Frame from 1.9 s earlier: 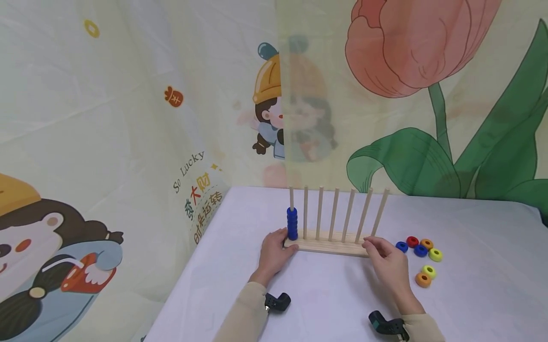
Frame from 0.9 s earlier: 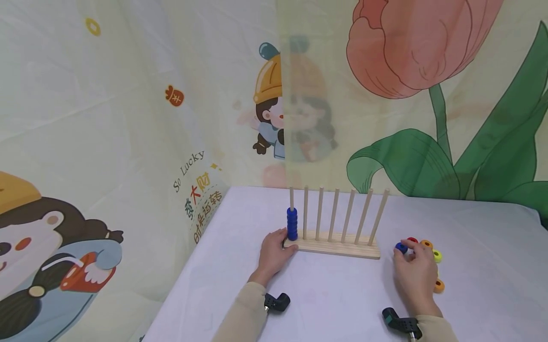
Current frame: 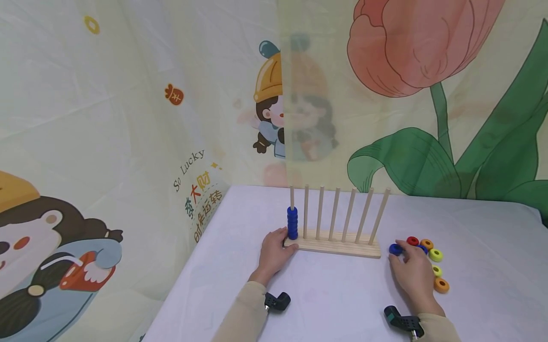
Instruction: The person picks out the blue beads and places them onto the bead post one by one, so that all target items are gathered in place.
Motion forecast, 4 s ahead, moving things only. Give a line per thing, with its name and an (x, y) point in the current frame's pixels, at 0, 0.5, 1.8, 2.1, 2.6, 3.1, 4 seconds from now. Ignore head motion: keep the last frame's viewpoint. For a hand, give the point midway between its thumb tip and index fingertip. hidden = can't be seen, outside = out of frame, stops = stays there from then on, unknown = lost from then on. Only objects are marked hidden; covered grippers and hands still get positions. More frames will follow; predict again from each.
blue bead: (396, 250) (392, 252) (359, 247) (345, 248) (325, 225) (312, 204) (294, 182)
right hand: (395, 250) (391, 254) (357, 248) (343, 249) (323, 227) (309, 205) (292, 182)

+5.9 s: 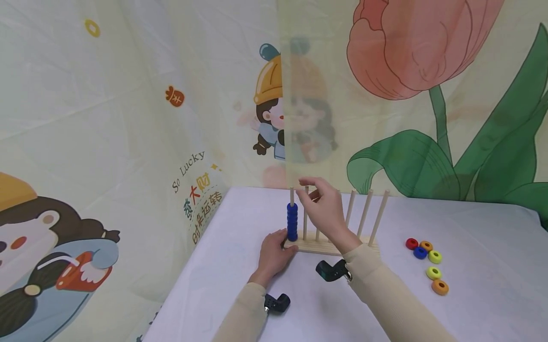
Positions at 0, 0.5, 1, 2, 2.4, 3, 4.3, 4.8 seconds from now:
blue bead: (420, 253) (420, 253) (420, 253) (419, 252) (418, 252) (419, 253) (405, 254) (401, 252)
right hand: (297, 187) (323, 225) (348, 240) (401, 246) (414, 249) (418, 250) (406, 256) (402, 253)

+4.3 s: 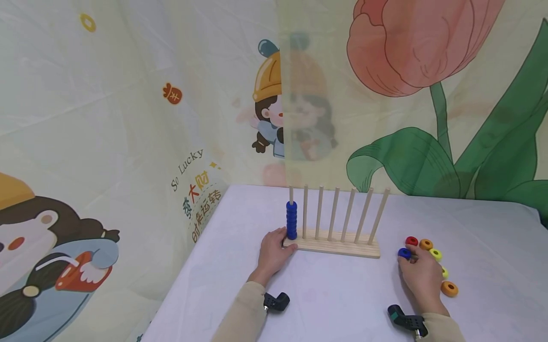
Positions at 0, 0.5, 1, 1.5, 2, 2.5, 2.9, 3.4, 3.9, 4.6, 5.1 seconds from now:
blue bead: (405, 253) (401, 251) (385, 246) (367, 252) (349, 250) (334, 237) (317, 220) (304, 201) (294, 187) (291, 183) (291, 189)
right hand: (405, 255) (401, 252) (383, 246) (365, 252) (347, 252) (330, 238) (314, 221) (301, 202) (293, 186) (289, 182) (289, 187)

